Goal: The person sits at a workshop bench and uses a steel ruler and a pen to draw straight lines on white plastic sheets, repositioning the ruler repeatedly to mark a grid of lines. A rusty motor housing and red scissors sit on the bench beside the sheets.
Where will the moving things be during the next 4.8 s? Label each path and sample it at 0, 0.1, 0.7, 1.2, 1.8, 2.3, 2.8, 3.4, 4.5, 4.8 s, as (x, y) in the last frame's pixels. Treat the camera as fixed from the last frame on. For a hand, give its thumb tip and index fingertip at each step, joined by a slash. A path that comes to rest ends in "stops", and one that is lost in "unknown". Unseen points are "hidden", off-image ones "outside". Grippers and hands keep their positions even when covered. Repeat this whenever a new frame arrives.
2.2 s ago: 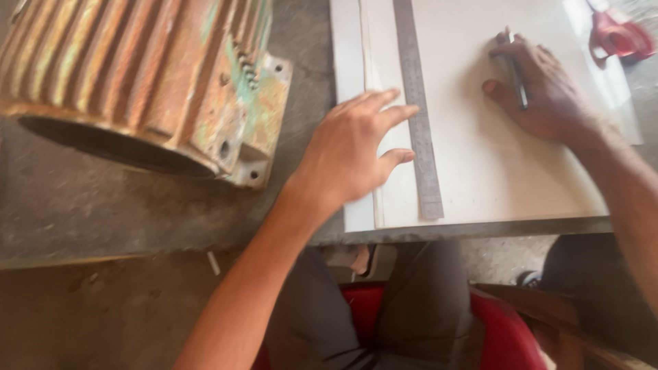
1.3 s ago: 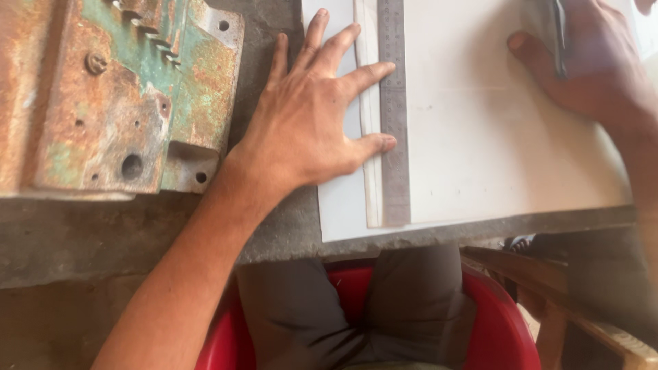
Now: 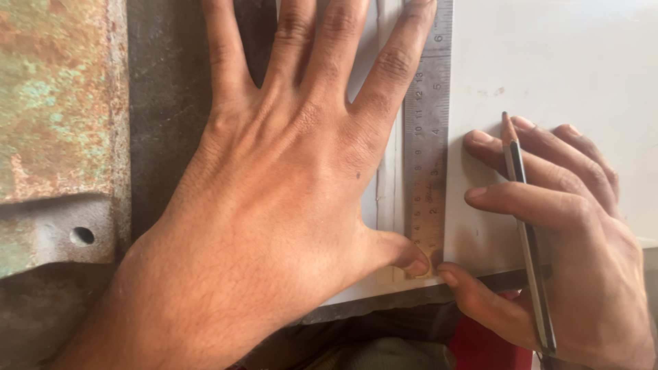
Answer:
steel ruler: (430, 92) (431, 92) (427, 86) (423, 85) (418, 83) (418, 86) outside outside outside outside
black and silver pencil: (528, 234) (528, 233) (525, 231) (523, 232) (521, 232) (551, 238) outside (621, 22) stops
left hand: (406, 249)/outside (406, 245)/outside (413, 255)/outside (403, 246)/outside (407, 245)/outside (401, 260)/outside (399, 263)/outside (420, 248)/outside stops
right hand: (434, 267)/(484, 189) (435, 270)/(483, 189) (433, 270)/(476, 190) (429, 269)/(472, 191) (429, 272)/(472, 187) (445, 282)/(501, 197) (514, 63)/(510, 10) (469, 45)/(476, 27) (472, 43)/(474, 14) (473, 48)/(476, 19)

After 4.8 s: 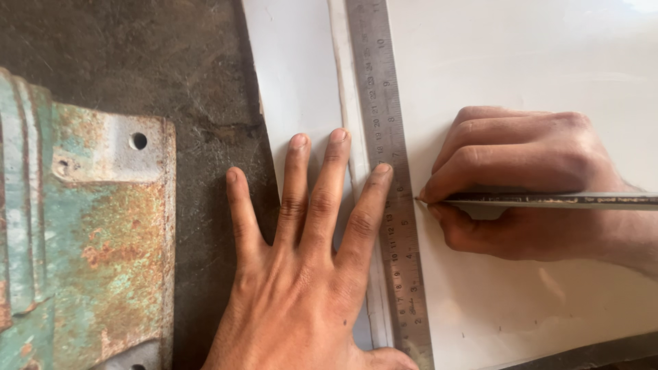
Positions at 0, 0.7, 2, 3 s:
steel ruler: (382, 118) (410, 98) outside outside
black and silver pencil: (545, 199) outside outside outside
left hand: outside/(367, 173) outside/(386, 178) outside outside
right hand: (443, 206)/(439, 195) outside outside outside

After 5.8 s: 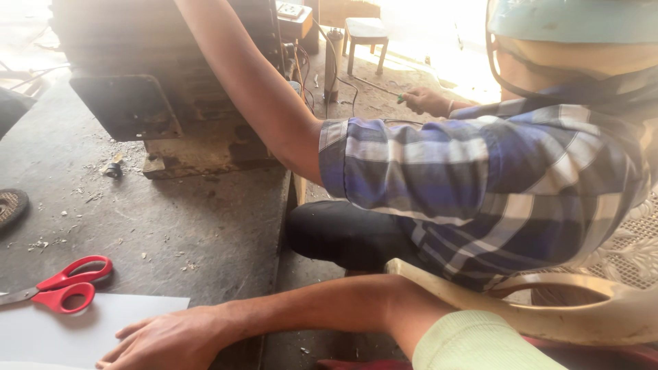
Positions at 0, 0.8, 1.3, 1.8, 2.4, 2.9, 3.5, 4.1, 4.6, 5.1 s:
black and silver pencil: hidden hidden (183, 322) (170, 314) (170, 314) (168, 315) (169, 298) (194, 347) outside outside
right hand: outside outside (153, 364)/outside (167, 364)/(151, 369) (168, 367)/(152, 369) (165, 367)/outside (163, 354)/(155, 353) outside outside outside

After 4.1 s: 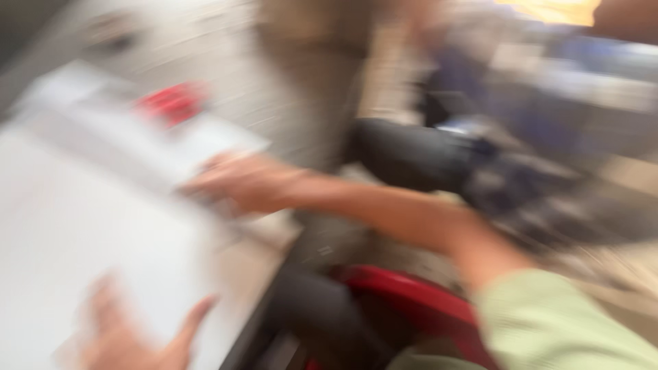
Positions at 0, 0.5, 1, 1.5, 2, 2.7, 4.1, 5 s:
steel ruler: (129, 170) (174, 197) (223, 193) (223, 193) (216, 195) (188, 211) (130, 279) (122, 293)
black and silver pencil: (251, 182) (261, 220) (290, 239) (294, 265) (290, 208) (206, 188) (266, 229) (309, 328)
white plastic sheets: (93, 242) (66, 333) (95, 322) (113, 287) (31, 338) stops
left hand: (210, 289)/(112, 263) (216, 325)/(115, 324) (222, 320)/(120, 301) (163, 317)/(105, 249) (280, 343)/(224, 312) outside/(242, 346) (170, 314)/(103, 302) (161, 301)/(102, 285)
right hand: (230, 206)/(185, 192) (243, 214)/(233, 214) (272, 242)/(264, 231) (274, 276)/(266, 254) (267, 221)/(259, 197) (187, 208)/(186, 179) (244, 245)/(225, 227) (289, 353)/(276, 320)

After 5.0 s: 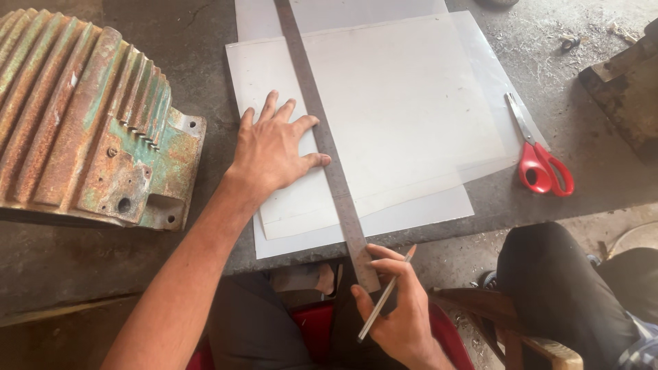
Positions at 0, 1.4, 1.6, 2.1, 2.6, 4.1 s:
steel ruler: (325, 139) (315, 127) (320, 126) (320, 136) (320, 135) (325, 142)
left hand: (329, 167)/(314, 122) (325, 175)/(304, 114) (328, 172)/(310, 108) (328, 172)/(309, 111) (321, 145)/(298, 62) (326, 148)/(300, 65)
right hand: (354, 290)/(376, 263) (350, 289)/(365, 254) (348, 292)/(366, 255) (350, 292)/(366, 256) (349, 292)/(367, 254) (355, 289)/(371, 256)

